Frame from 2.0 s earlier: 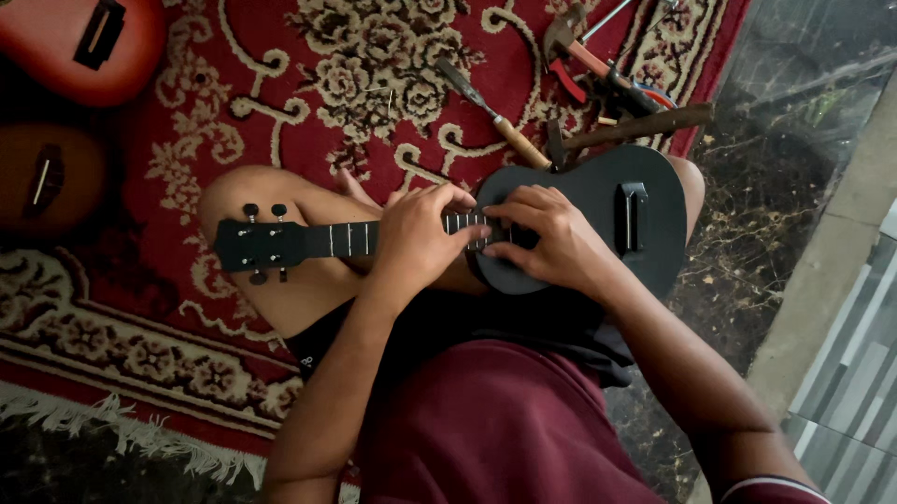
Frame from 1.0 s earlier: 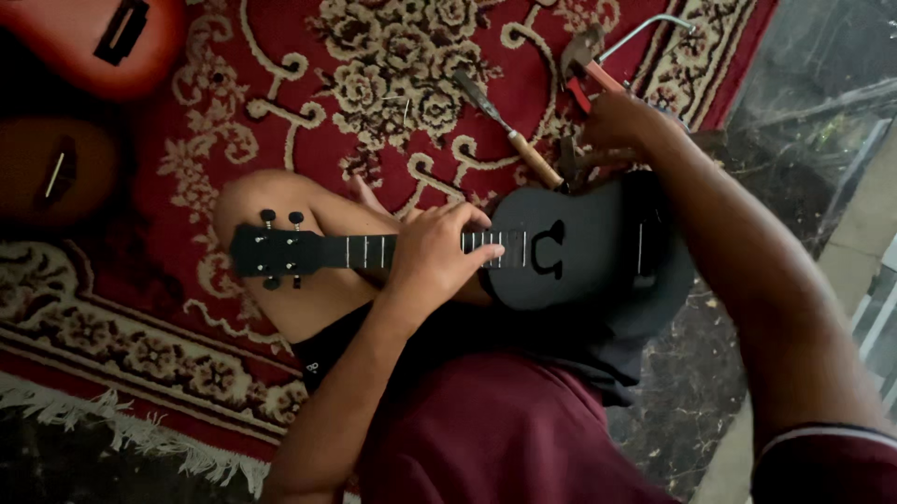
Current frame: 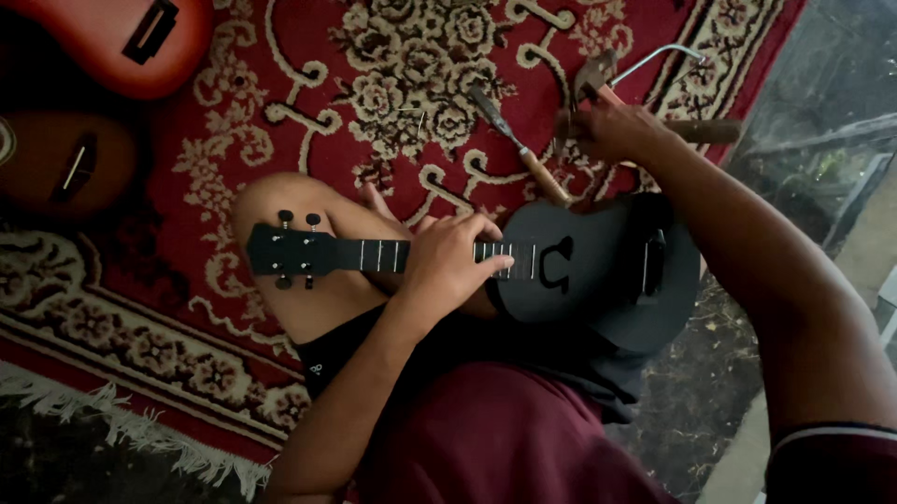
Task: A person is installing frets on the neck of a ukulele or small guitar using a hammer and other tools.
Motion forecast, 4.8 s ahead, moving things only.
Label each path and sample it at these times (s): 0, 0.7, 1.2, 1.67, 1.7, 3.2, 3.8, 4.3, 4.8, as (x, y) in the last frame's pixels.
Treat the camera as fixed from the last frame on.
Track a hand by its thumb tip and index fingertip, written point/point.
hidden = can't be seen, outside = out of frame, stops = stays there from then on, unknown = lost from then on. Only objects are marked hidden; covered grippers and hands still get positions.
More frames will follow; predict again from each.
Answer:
wooden-handled hammer: (638, 129) (582, 230) (556, 260) (559, 264) (560, 262) (555, 306) (563, 307) (567, 286) (643, 163)
left hand: (513, 265)/(501, 238) (515, 266)/(502, 236) (513, 268)/(500, 238) (512, 265)/(498, 238) (512, 265)/(498, 239) (513, 248)/(501, 245) (506, 289)/(505, 244) (508, 291)/(508, 243) (522, 263)/(504, 242)
right hand: (580, 151)/(579, 128) (563, 259)/(582, 254) (539, 269)/(554, 262) (535, 268)/(553, 264) (534, 266)/(553, 263) (534, 300)/(555, 299) (534, 291)/(551, 284) (541, 275)/(557, 266) (577, 145)/(580, 131)

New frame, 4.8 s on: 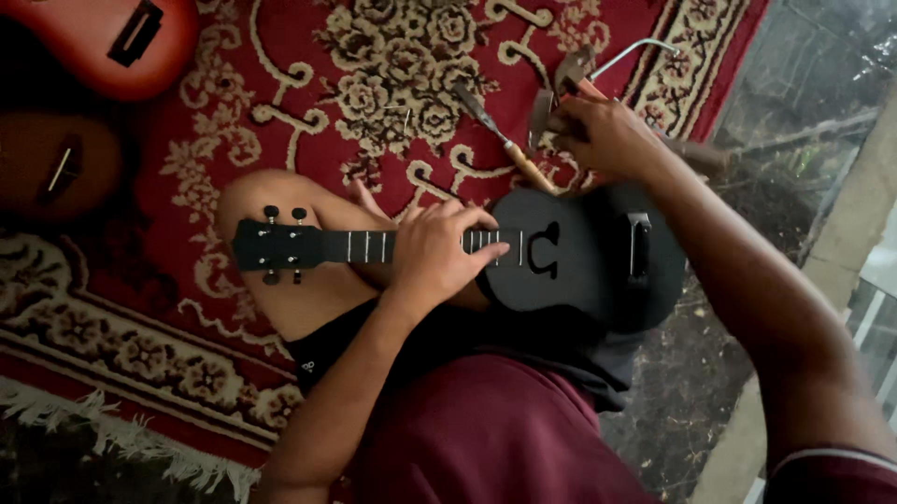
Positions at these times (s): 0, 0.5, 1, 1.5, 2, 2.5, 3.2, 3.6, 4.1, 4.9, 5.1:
wooden-handled hammer: (617, 137) (597, 126) (600, 138) stops
black ukulele: (521, 248) (519, 240) (516, 240) (500, 240) (516, 243) (530, 252) stops
metal fret wire: (406, 119) (406, 119) (406, 119) (434, 151) (468, 190) (513, 242) (508, 257) (517, 251) stops
left hand: (508, 249)/(490, 229) (502, 229)/(493, 223) (501, 225)/(491, 218) (484, 215)/(478, 217) (490, 216)/(486, 214) (509, 234)/(501, 228) (507, 247)/(501, 245) (505, 250)/(501, 219) (511, 254)/(493, 225) (511, 251)/(494, 229) (511, 253)/(494, 233)
right hand: (558, 134)/(560, 121) (561, 162)/(553, 144) (456, 122)/(441, 104) (407, 119)/(407, 114) (519, 169)/(510, 142) (514, 261)/(513, 226) (496, 278)/(506, 233) (510, 274)/(519, 231) (506, 278)/(511, 231) (510, 275)/(512, 235) (516, 272)/(521, 228)

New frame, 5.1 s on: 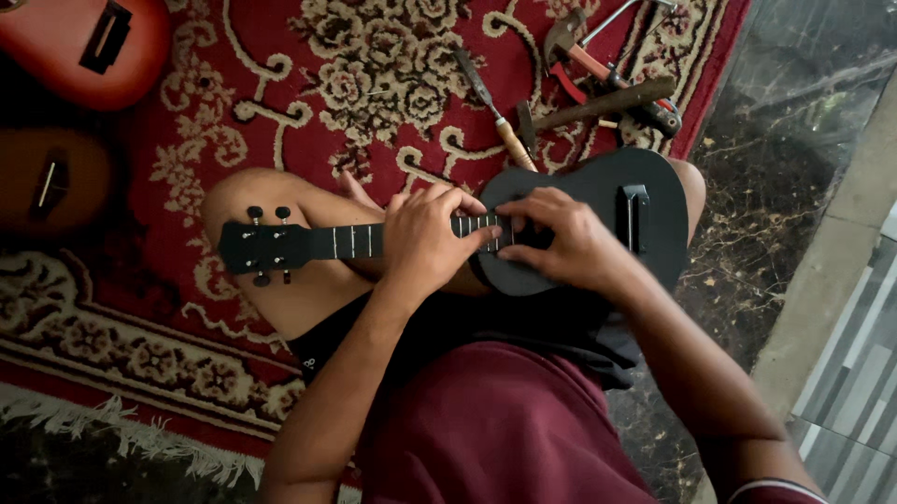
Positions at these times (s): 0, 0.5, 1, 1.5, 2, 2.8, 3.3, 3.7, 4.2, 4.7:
wooden-handled hammer: (587, 108) (581, 109) (594, 95) (587, 103) (541, 214) (531, 220) (533, 219) (544, 231) (536, 246) (537, 252)
left hand: (498, 234)/(479, 214) (496, 229)/(474, 215) (496, 228)/(474, 215) (497, 230)/(473, 214) (500, 234)/(477, 215) (495, 237)/(476, 213) (497, 236)/(477, 214) (492, 215)/(482, 213) stops
right hand: (503, 254)/(505, 208) (542, 119)/(589, 113) (569, 126)/(565, 118) (578, 139)/(582, 157) (536, 239)/(562, 240) (526, 241)/(552, 241) (528, 241)/(556, 245) (537, 251)/(563, 255) (534, 263)/(554, 258) (535, 269)/(555, 265)

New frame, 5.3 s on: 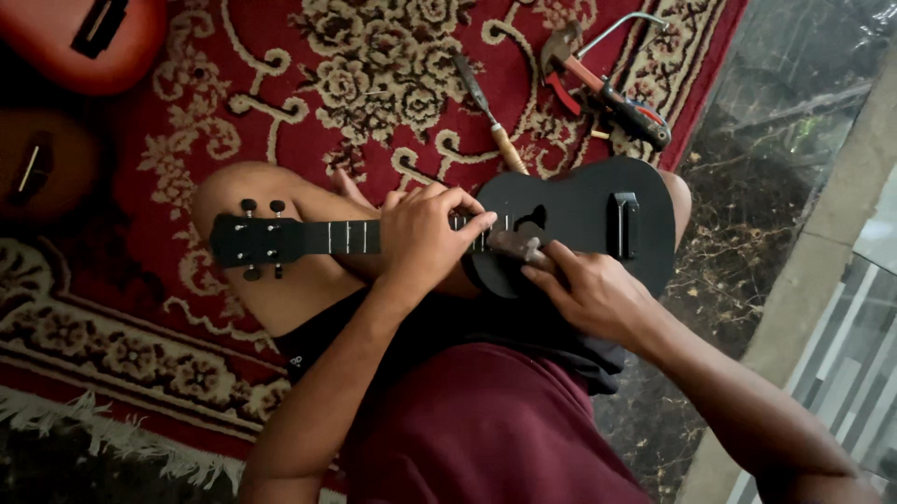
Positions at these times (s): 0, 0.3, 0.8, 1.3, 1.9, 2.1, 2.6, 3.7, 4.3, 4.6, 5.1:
wooden-handled hammer: (535, 255) (552, 242) (540, 242) (577, 140) (580, 112) stops
metal fret wire: hidden hidden hidden hidden hidden hidden hidden hidden (523, 205) (515, 231) (526, 239)
left hand: (491, 220)/(478, 214) (491, 220)/(477, 214) (491, 259)/(484, 216) (501, 242)/(481, 215) (493, 231)/(479, 212) (495, 226)/(481, 212) (491, 219)/(477, 209) (491, 224)/(478, 209) (493, 216)/(482, 212) (494, 217)/(482, 212) (503, 232)/(483, 212)
right hand: (528, 278)/(555, 277) (527, 270)/(553, 271) (526, 259)/(553, 261) (558, 168)/(580, 157) (548, 144)/(549, 121) (553, 144)/(552, 123) (423, 94)/(429, 91) (411, 100)/(395, 83) (517, 232)/(516, 183) (507, 251)/(509, 210) (503, 264)/(510, 214)

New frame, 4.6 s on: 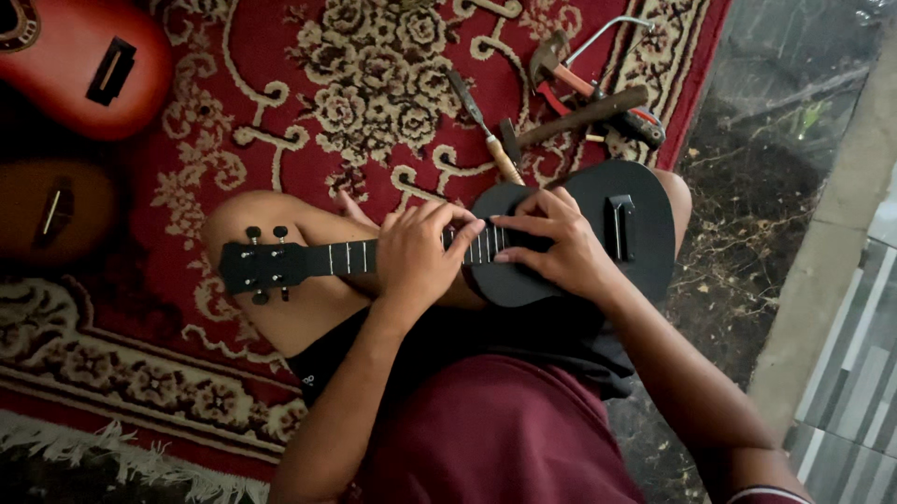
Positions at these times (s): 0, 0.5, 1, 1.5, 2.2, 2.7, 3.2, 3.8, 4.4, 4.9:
left hand: (481, 226)/(469, 223) (492, 241)/(471, 223) (495, 240)/(470, 223) (489, 240)/(480, 228) (487, 248)/(479, 243) (485, 247)/(475, 231) (493, 247)/(470, 230) (497, 250)/(471, 227) (498, 247)/(469, 227) (497, 242)/(469, 229)
right hand: (496, 259)/(495, 219) (494, 272)/(496, 223) (494, 267)/(497, 229) (491, 266)/(496, 227) (483, 268)/(489, 234) (498, 262)/(501, 230) (497, 267)/(501, 236) (498, 265)/(497, 234) (501, 261)/(501, 235) (555, 116)/(562, 119)

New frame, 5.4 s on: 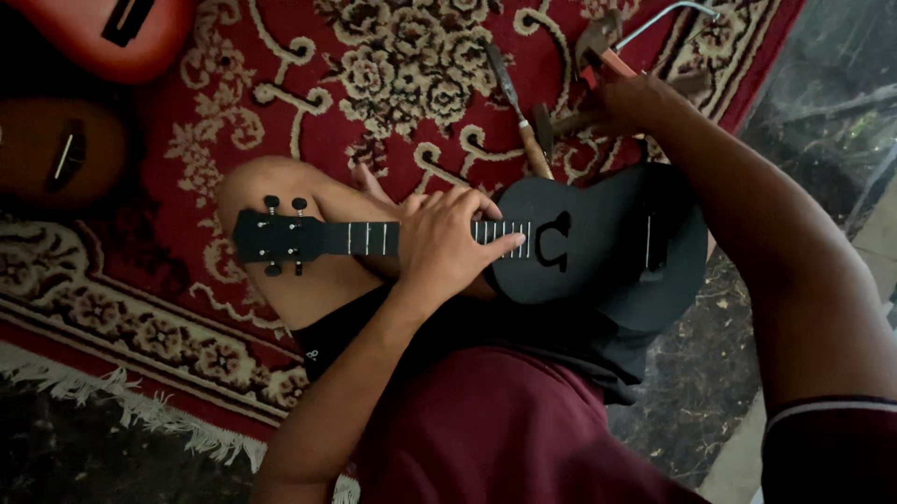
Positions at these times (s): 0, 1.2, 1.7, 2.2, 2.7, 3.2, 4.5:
wooden-handled hammer: (610, 111) (588, 242) (589, 244) (583, 244) (586, 254) (584, 242) (586, 265)
right hand: (599, 136)/(601, 105) (584, 267)/(611, 261) (584, 267)/(604, 255) (585, 272)/(605, 252) (583, 279)/(609, 268) (583, 271)/(611, 260) (584, 290)/(611, 282)

